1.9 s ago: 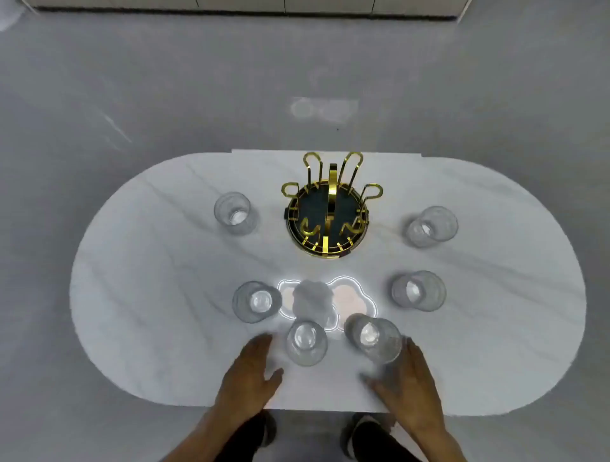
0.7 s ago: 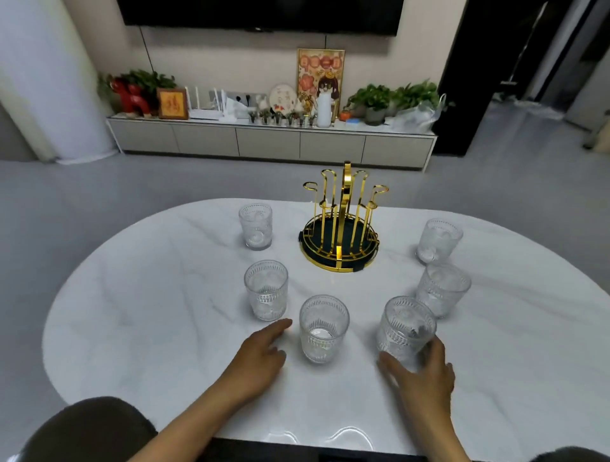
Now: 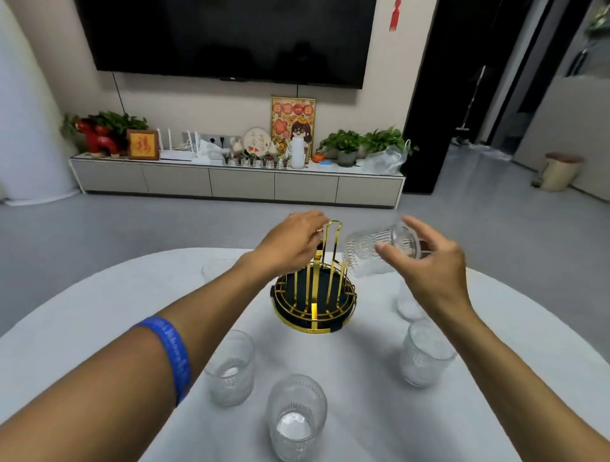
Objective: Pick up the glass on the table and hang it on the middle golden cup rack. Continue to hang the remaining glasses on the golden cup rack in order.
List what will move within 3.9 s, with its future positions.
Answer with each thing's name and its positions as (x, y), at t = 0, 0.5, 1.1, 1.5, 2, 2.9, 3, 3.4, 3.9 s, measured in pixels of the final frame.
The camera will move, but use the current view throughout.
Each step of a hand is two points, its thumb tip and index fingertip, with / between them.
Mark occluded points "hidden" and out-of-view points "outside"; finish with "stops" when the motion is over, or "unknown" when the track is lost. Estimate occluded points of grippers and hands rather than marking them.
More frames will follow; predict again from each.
clear ribbed glass: (383, 249) (341, 282) stops
clear ribbed glass: (296, 417) (296, 417) (302, 413) (312, 351) (285, 250) (297, 281) stops
clear ribbed glass: (230, 368) (230, 368) (230, 368) (230, 368) (230, 368) (230, 368) (230, 368) (233, 368) (314, 316)
left hand: (320, 233)/(327, 217) (317, 238)/(322, 213) (314, 461)/(331, 376) (333, 402)/(294, 326) (306, 271)/(277, 231) (313, 301)/(289, 263) (312, 302)/(290, 264) (261, 376)/(248, 317) (333, 358)/(319, 286)
right hand: (372, 248)/(396, 219) (329, 273)/(337, 249) (343, 382)/(348, 380) (332, 337)/(325, 320) (318, 229)/(314, 216) (324, 245)/(313, 215) (323, 246)/(311, 216) (309, 313)/(307, 291) (331, 295)/(301, 313)

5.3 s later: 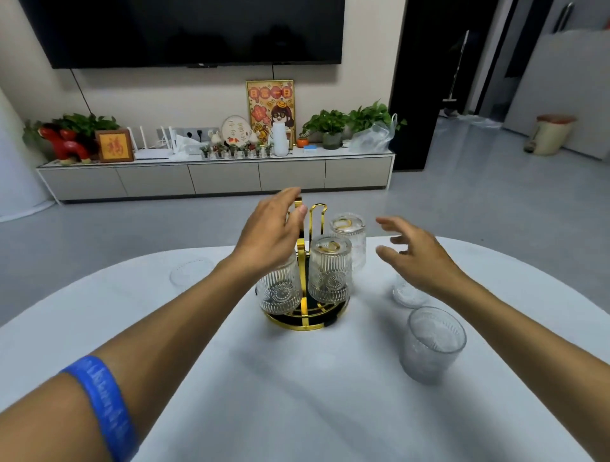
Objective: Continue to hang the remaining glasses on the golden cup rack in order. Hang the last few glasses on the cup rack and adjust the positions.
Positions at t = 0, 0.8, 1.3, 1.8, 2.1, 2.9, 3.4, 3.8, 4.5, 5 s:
clear ribbed glass: (432, 344) (304, 271) (203, 177) (244, 228) (249, 242) stops
clear ribbed glass: (192, 276) (192, 276) (192, 276) (192, 276) (192, 276) (199, 283) (192, 232) (340, 209) (317, 191) (316, 218)
left hand: (304, 207)/(299, 188) (251, 264)/(267, 272) (192, 162)/(196, 168) (261, 225)/(237, 207) (266, 246)/(245, 219) (222, 278)/(186, 255) (214, 243)/(186, 188) (320, 225)/(301, 175) (307, 220)/(297, 201) (309, 223)/(299, 205)
right hand: (376, 248)/(375, 221) (344, 285)/(341, 251) (278, 186)/(276, 180) (293, 199)/(290, 191) (294, 199)/(291, 189) (291, 333)/(281, 320) (288, 240)/(257, 252) (363, 177)/(350, 191) (306, 195)/(319, 169) (306, 221)/(321, 204)

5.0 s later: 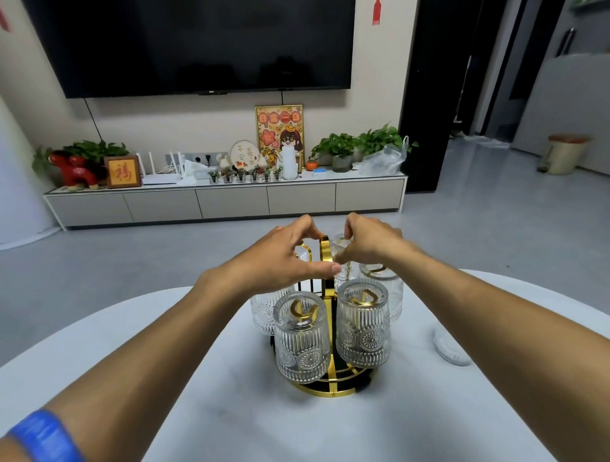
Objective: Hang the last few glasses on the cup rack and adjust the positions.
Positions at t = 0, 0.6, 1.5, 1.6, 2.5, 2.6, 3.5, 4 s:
clear ribbed glass: (270, 310) (270, 310) (270, 310) (270, 310) (270, 310) (270, 310) (270, 293) (267, 280)
clear ribbed glass: (453, 343) (466, 330) (342, 338) (266, 295) (299, 243) (299, 253) (296, 263) (296, 263)
left hand: (342, 269)/(325, 244) (375, 301)/(357, 248) (271, 290)/(284, 287) (231, 271)/(238, 261) (313, 242)/(287, 214) (312, 252)/(287, 224) (290, 284)/(275, 254) (325, 332)/(297, 286)
right hand: (330, 258)/(346, 238) (444, 330)/(465, 290) (390, 341)/(368, 272) (358, 288)/(349, 247) (318, 263)/(312, 231) (318, 263)/(313, 231) (340, 318)/(347, 290) (350, 334)/(368, 313)

